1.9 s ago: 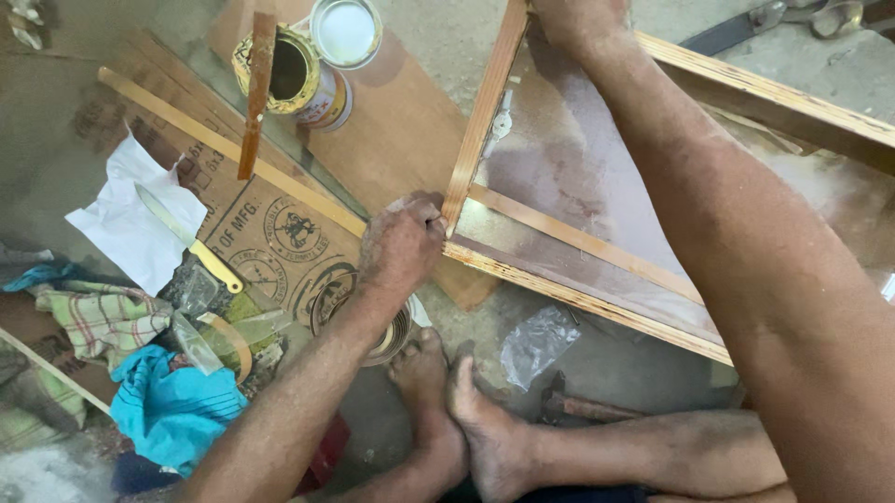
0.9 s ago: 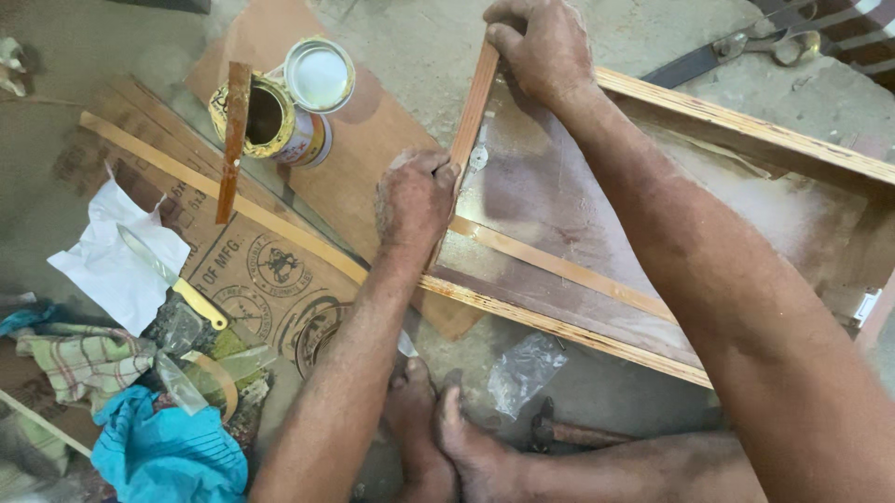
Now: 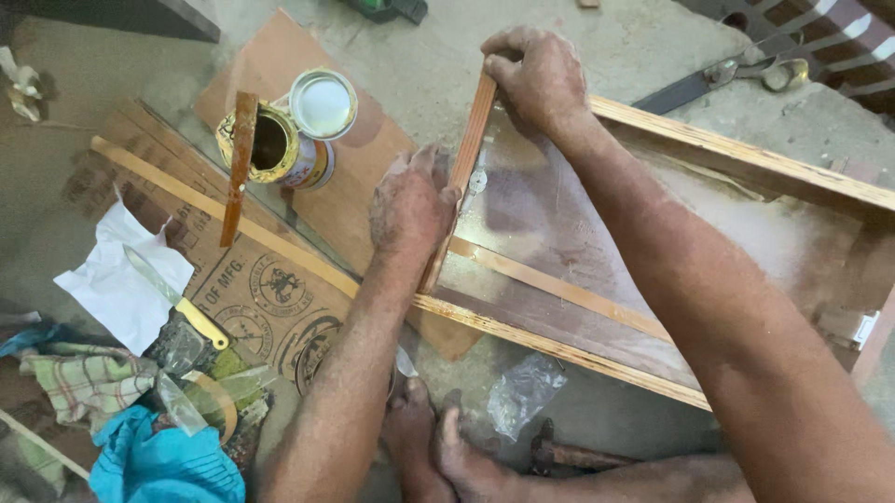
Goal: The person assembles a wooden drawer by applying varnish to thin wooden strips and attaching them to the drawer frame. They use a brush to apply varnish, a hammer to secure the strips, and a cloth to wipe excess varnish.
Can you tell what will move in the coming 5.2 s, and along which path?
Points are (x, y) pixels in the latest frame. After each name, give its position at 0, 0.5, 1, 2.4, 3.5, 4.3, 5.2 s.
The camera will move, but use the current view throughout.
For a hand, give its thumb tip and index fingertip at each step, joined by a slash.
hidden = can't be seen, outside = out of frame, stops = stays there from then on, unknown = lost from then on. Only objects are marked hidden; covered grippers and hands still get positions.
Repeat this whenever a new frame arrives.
short wood-grain edging strip: (467, 156) (474, 121) (473, 115) (461, 172) (449, 173) (438, 194) (467, 188)
left hand: (457, 186)/(441, 150) (471, 134)/(463, 129) (470, 133)/(461, 127) (486, 117)/(436, 93) (423, 262)/(392, 198) (443, 231)/(404, 148) (463, 141)/(416, 91)
right hand: (492, 61)/(492, 48) (488, 69)/(488, 56) (489, 73)/(503, 28) (494, 84)/(496, 70) (489, 75)/(497, 53) (477, 97)/(496, 24) (531, 479)/(528, 441)

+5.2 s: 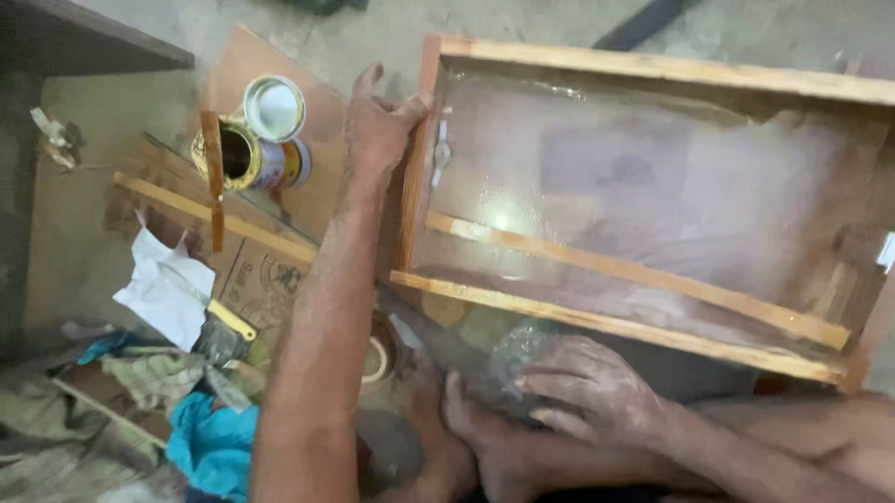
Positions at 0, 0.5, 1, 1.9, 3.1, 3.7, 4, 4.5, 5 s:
left hand: (424, 112)/(373, 78) (373, 267)/(361, 192) (385, 242)/(342, 162) (393, 134)/(335, 60) (358, 110)/(317, 51) (387, 68)/(356, 2) (504, 149)/(479, 91) (525, 221)/(536, 174) (290, 322)/(280, 305)
right hand: (539, 418)/(525, 382) (515, 428)/(490, 399) (508, 429)/(481, 403) (558, 437)/(503, 362) (519, 407)/(500, 397) (534, 399)/(517, 383) (539, 411)/(520, 387) (525, 402)/(502, 389) (527, 406)/(504, 385)

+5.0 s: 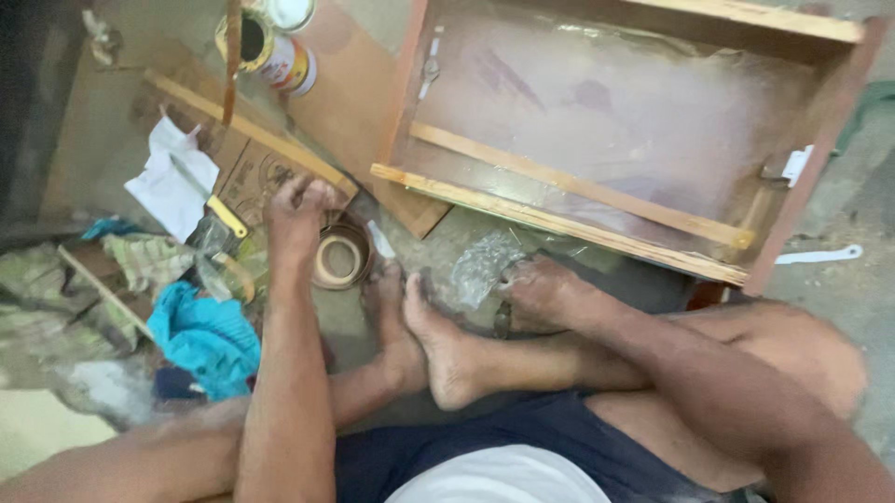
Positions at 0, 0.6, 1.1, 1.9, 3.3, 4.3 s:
long wood-grain edging strip: (576, 186) (576, 186) (594, 204) (561, 148) outside outside
left hand: (323, 178)/(317, 170) (467, 159)/(478, 131) (457, 143)/(467, 134) (392, 129)/(383, 110) outside/(456, 4) outside
right hand: (514, 310)/(497, 290) (562, 261)/(552, 241) (547, 265)/(533, 247) (617, 153)/(617, 93) outside outside

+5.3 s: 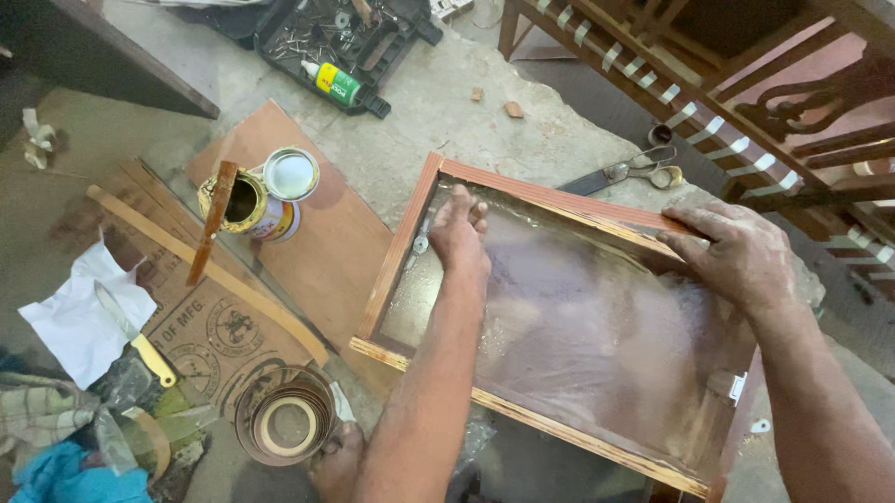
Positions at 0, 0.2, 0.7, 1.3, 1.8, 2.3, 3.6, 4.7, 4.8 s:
long wood-grain edging strip: (594, 207) (602, 209) (602, 222) (610, 224) (606, 227) (607, 227) (611, 230) stops
left hand: (462, 187)/(468, 191) (476, 186)/(472, 173) (441, 193)/(451, 175) (441, 179)/(445, 161) (452, 193)/(456, 156) (453, 182)/(459, 165) (447, 182)/(464, 148) (489, 202)/(495, 190) (490, 203)/(495, 192)
right hand: (663, 235)/(674, 209) (667, 238)/(673, 214) (665, 250)/(665, 224) (653, 252)/(659, 229) (653, 257)/(660, 236) (653, 257)/(659, 233) (650, 261)/(657, 236) (657, 265)/(662, 237) (664, 265)/(670, 237)

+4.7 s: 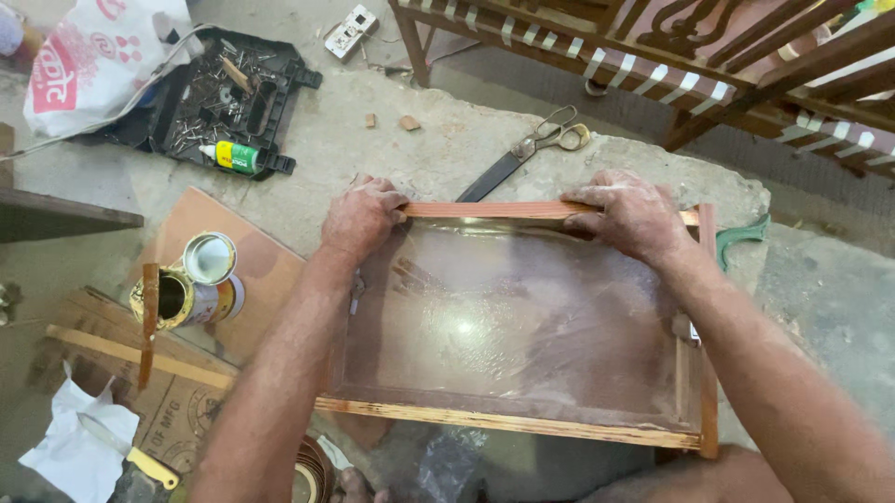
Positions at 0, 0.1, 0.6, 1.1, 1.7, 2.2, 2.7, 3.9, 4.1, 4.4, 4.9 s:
long wood-grain edging strip: (524, 210) (527, 208) (531, 208) (520, 214) (517, 215) (497, 216) (491, 220) (496, 211) (496, 213) (490, 212) (490, 218)
left hand: (403, 217)/(406, 204) (404, 218)/(406, 205) (424, 225)/(419, 197) (475, 230)/(477, 210) (476, 228)/(479, 206) (556, 228)/(560, 207) (555, 226)/(554, 215) (646, 227)/(649, 216) (657, 232)/(649, 210) (669, 219)/(646, 207) (687, 226)/(633, 209)
right hand: (572, 224)/(572, 194) (578, 222)/(579, 192) (649, 223)/(649, 188) (645, 233)/(650, 203) (659, 234)/(666, 208) (650, 237)/(658, 207) (659, 238)/(663, 207) (683, 223)/(692, 186) (684, 223)/(692, 186) (700, 211)/(692, 187) (696, 220)/(688, 190)

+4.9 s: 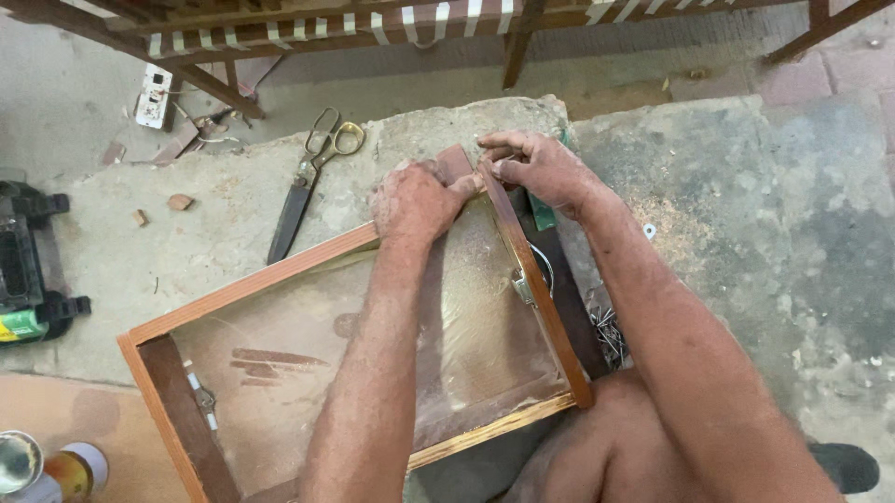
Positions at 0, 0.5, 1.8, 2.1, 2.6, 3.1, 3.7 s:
wooden drawer: (361, 356) (361, 356) (361, 356) (361, 356) (349, 360) (333, 345) (311, 362)
long wood-grain edging strip: (316, 256) (318, 251) (387, 220) (387, 220) (390, 216) (391, 210) (390, 235)
left hand: (483, 183)/(438, 184) (490, 176)/(435, 175) (185, 307)/(136, 292) (170, 316)/(148, 301) (203, 303)/(184, 304) (207, 294)/(189, 299) (198, 303)/(206, 300)
right hand: (492, 170)/(477, 141) (491, 170)/(478, 141) (534, 158)/(536, 121) (544, 154)/(548, 117) (547, 150)/(546, 130) (543, 155)/(541, 143) (513, 178)/(525, 150)

